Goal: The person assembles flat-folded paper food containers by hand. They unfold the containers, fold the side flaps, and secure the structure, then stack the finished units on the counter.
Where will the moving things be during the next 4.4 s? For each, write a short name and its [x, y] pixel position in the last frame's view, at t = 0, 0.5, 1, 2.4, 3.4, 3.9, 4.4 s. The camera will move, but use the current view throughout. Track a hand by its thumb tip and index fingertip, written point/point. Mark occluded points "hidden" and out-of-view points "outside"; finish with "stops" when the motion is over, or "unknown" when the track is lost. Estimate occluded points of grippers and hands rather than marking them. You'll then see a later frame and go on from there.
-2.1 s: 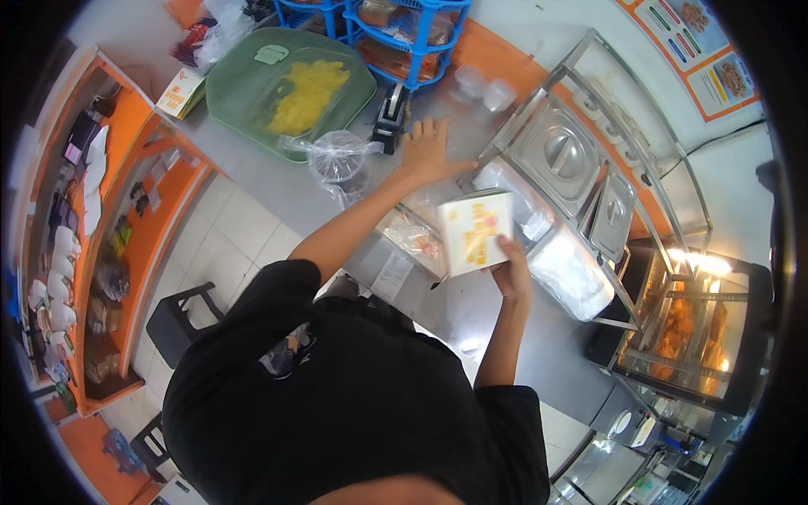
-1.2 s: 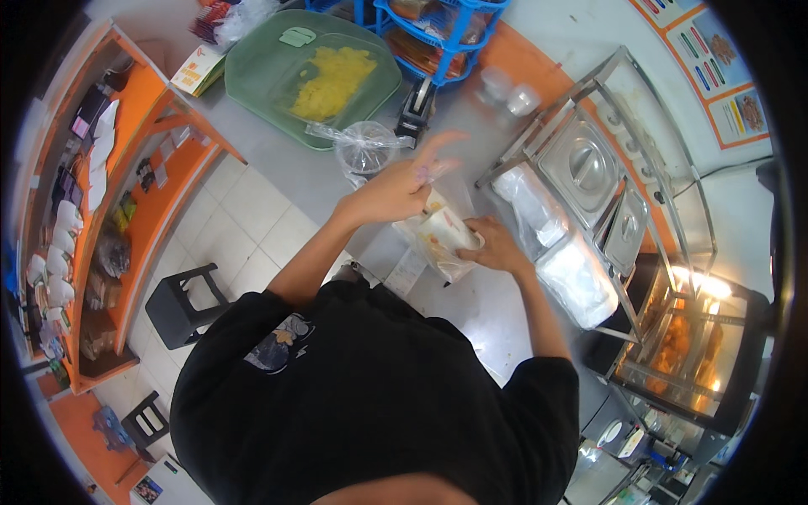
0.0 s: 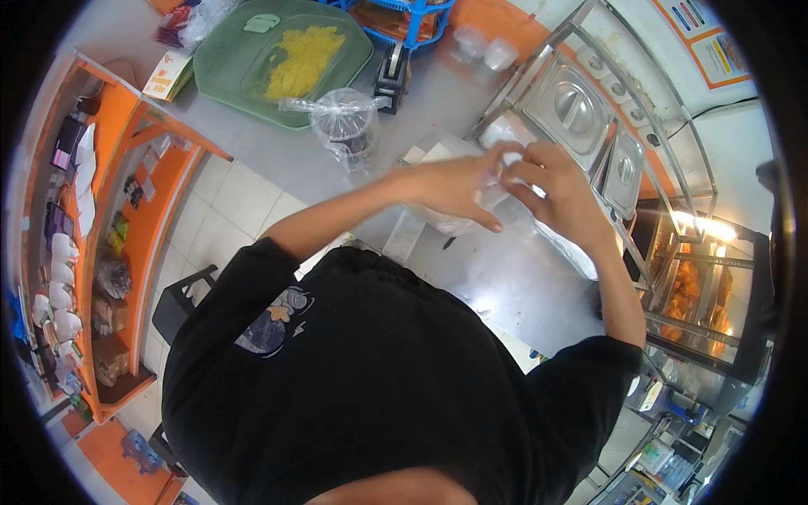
white and green printed food box: [442, 159] [433, 179] [434, 182] [434, 174] stops
clear plastic takeaway bag: [454, 189] [444, 188] [438, 180] [449, 186] [440, 184] [438, 184] [443, 173]
left hand: [498, 206]/[517, 170] [515, 231]/[525, 201] [446, 219]/[458, 158] [444, 185]/[472, 157] [443, 184]/[459, 171] [438, 184]/[446, 174] [429, 174]/[442, 161]
right hand: [517, 202]/[514, 184] [425, 216]/[442, 183] [425, 174]/[425, 154] [494, 232]/[484, 243] [419, 22]/[420, 16] [458, 116]/[456, 114] [454, 180]/[457, 171]

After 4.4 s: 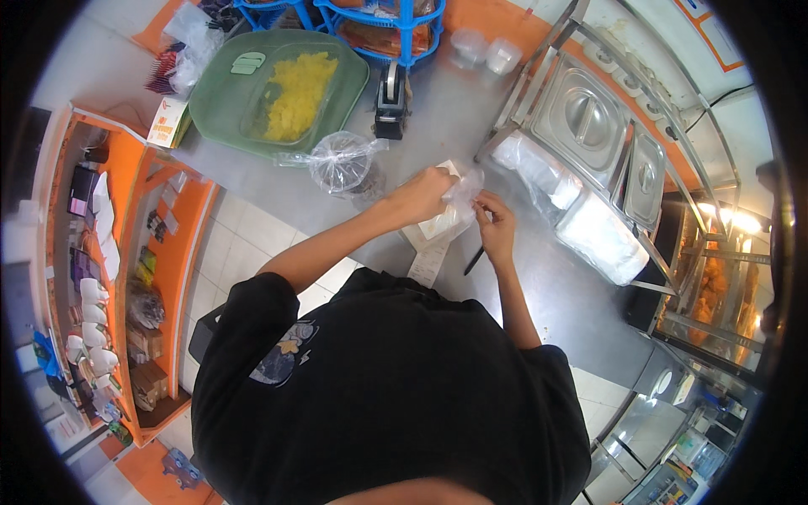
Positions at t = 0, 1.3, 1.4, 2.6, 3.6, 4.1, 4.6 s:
clear plastic takeaway bag: [454, 202] [450, 203] [450, 203] [436, 216] stops
printed paper receipt: [427, 264] [427, 264] [427, 264] [423, 276] [427, 280] [423, 285] [498, 272]
left hand: [442, 201]/[454, 186] [455, 199]/[462, 199] [455, 199]/[462, 199] [419, 276]/[401, 270] [423, 284]/[430, 282] [422, 276]/[429, 278] [514, 258]/[515, 245]
right hand: [468, 204]/[470, 195] [462, 212]/[459, 215] [462, 212]/[459, 215] [383, 103]/[394, 111] [454, 251]/[450, 254] [422, 306]/[421, 314] [447, 319]/[444, 323]

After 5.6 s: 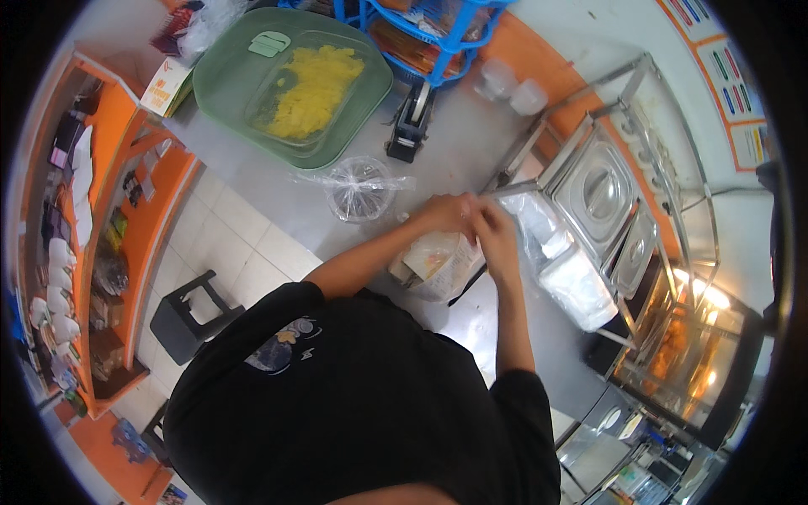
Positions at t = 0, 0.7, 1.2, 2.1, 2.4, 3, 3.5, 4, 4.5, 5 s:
white and green printed food box: [437, 254] [437, 254] [437, 254] [437, 254] [437, 254] [444, 263] [414, 303] [180, 267] [79, 165] [67, 146]
food box with orange and green sides: [419, 266] [419, 266] [419, 266] [419, 266] [419, 266] [431, 276] [401, 303] [176, 258] [84, 192] [68, 173]
clear plastic takeaway bag: [438, 256] [434, 262] [438, 261] [437, 256] [452, 258] [452, 280] [407, 315] [164, 264] [82, 173] [74, 152]
printed paper receipt: [457, 259] [454, 273] [458, 263] [454, 256] [460, 262] [450, 294] [446, 264] [180, 222] [87, 159] [73, 145]
bagged cups of dark drink: [359, 189] [359, 189] [359, 189] [359, 189] [359, 189] [359, 189] [317, 204] [139, 296] [93, 275] [68, 260]
left hand: [470, 237]/[468, 208] [469, 222]/[463, 210] [470, 241]/[462, 208] [471, 228]/[462, 200] [429, 257]/[425, 232] [394, 182]/[355, 141] [296, 148]/[313, 163] [128, 276]/[141, 292] [73, 282]/[83, 283] [42, 273]/[49, 273]
right hand: [459, 217]/[455, 215] [392, 162]/[397, 169] [486, 214]/[477, 215] [463, 214]/[483, 200] [478, 233]/[486, 217] [476, 254]/[468, 252] [499, 280]/[495, 282] [191, 220]/[237, 234] [75, 96]/[94, 105] [62, 89]/[74, 96]

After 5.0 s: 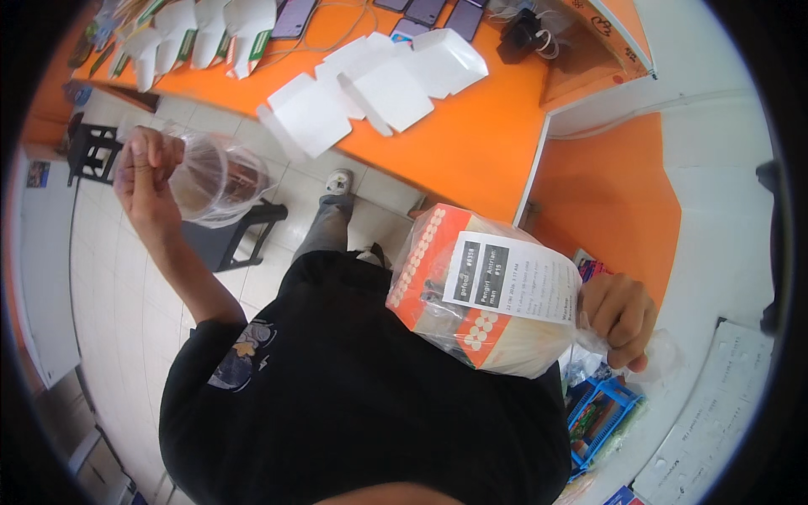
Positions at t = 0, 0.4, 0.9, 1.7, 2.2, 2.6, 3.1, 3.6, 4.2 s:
white and green printed food box: [515, 313] [481, 110] [478, 74] [477, 78] [483, 86] [479, 88] [485, 97] [448, 78] [657, 70]
food box with orange and green sides: [439, 278] [410, 94] [408, 69] [403, 79] [408, 88] [403, 91] [407, 97] [396, 74] [592, 60]
clear plastic takeaway bag: [490, 294] [466, 151] [465, 118] [461, 115] [467, 119] [463, 117] [466, 119] [438, 84] [638, 79]
printed paper receipt: [510, 278] [484, 100] [480, 73] [471, 93] [478, 104] [474, 105] [479, 111] [454, 63] [653, 15]
bagged cups of dark drink: [215, 178] [201, 61] [215, 58] [216, 64] [221, 65] [219, 62] [220, 66] [229, 29] hidden
left hand: [137, 129]/[153, 154] [135, 32]/[140, 53] [151, 25]/[156, 41] [151, 39]/[148, 55] [151, 40]/[152, 57] [150, 37]/[153, 54] [146, 43]/[148, 62] [184, 23]/[192, 49] unknown
right hand: [647, 369]/[609, 356] [666, 190]/[608, 198] [663, 128]/[606, 139] [617, 156]/[590, 147] [618, 177]/[594, 156] [618, 178]/[594, 156] [623, 185]/[601, 164] [554, 112]/[536, 121] unknown

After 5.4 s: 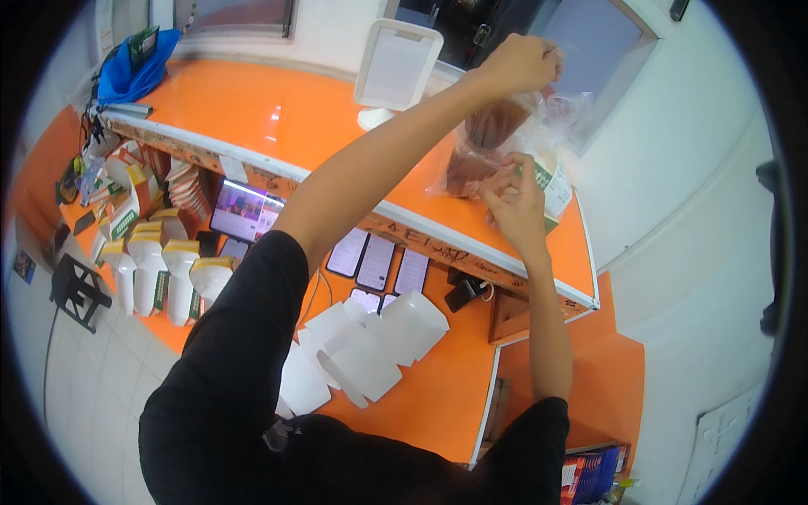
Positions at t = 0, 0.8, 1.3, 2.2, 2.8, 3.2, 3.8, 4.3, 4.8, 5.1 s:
clear plastic takeaway bag: [540, 177] [540, 177] [540, 177] [540, 177] [540, 177] [540, 177] [540, 177] [540, 177] [538, 184] [545, 204]
left hand: [558, 50]/[551, 65] [468, 189]/[468, 133] [473, 189]/[478, 129] [454, 127]/[440, 113] [442, 117]/[433, 108] [457, 171]/[452, 125] [445, 179]/[440, 120] [523, 256]/[540, 225] [537, 234]/[532, 215] [520, 251]/[515, 234]
right hand: [481, 183]/[502, 164] [383, 244]/[384, 225] [377, 239]/[384, 233] outside outside outside outside outside [574, 463]/[585, 473] [587, 448]/[599, 458]

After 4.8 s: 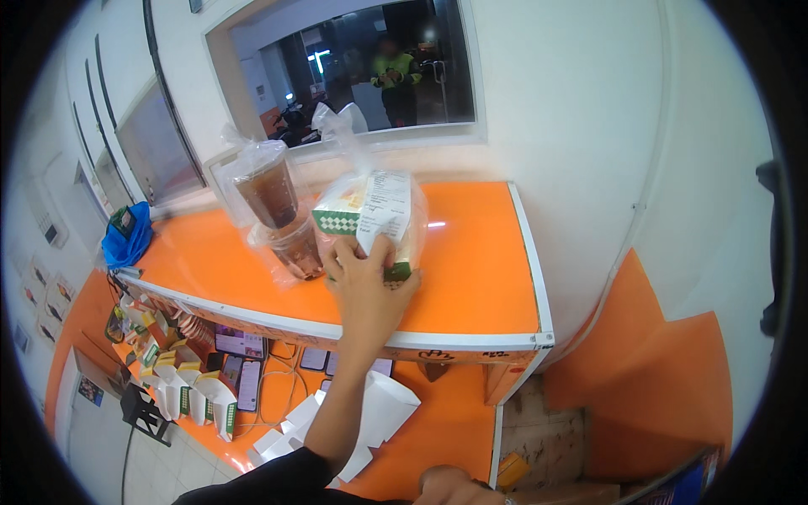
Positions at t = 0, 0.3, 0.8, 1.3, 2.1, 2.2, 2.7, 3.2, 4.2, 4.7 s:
white and green printed food box: [353, 210] [358, 219] [372, 220] [365, 207] [334, 213] [334, 213] [383, 187] [380, 179] [356, 197] [356, 197]
food box with orange and green sides: [385, 254] [397, 264] [410, 270] [401, 252] [351, 259] [351, 259] [399, 230] [392, 204] [388, 214] [388, 214]
clear plastic takeaway bag: [372, 221] [379, 241] [394, 243] [385, 221] [345, 226] [345, 226] [392, 200] [390, 182] [365, 205] [365, 205]
printed paper receipt: [385, 212] [377, 225] [387, 230] [401, 214] [346, 230] [346, 230] [407, 190] [400, 167] [395, 179] [395, 179]
bagged cups of dark drink: [278, 210] [278, 210] [278, 210] [278, 210] [278, 210] [278, 210] [309, 200] [326, 174] [323, 181] [323, 181]
left hand: [413, 274]/[387, 258] [380, 306]/[349, 293] [369, 322]/[332, 310] [421, 283]/[396, 264] [330, 319]/[324, 306] [287, 286]/[268, 265] [335, 264]/[307, 210] [351, 235]/[336, 184] [235, 359]/[230, 342] [284, 459]/[268, 443]

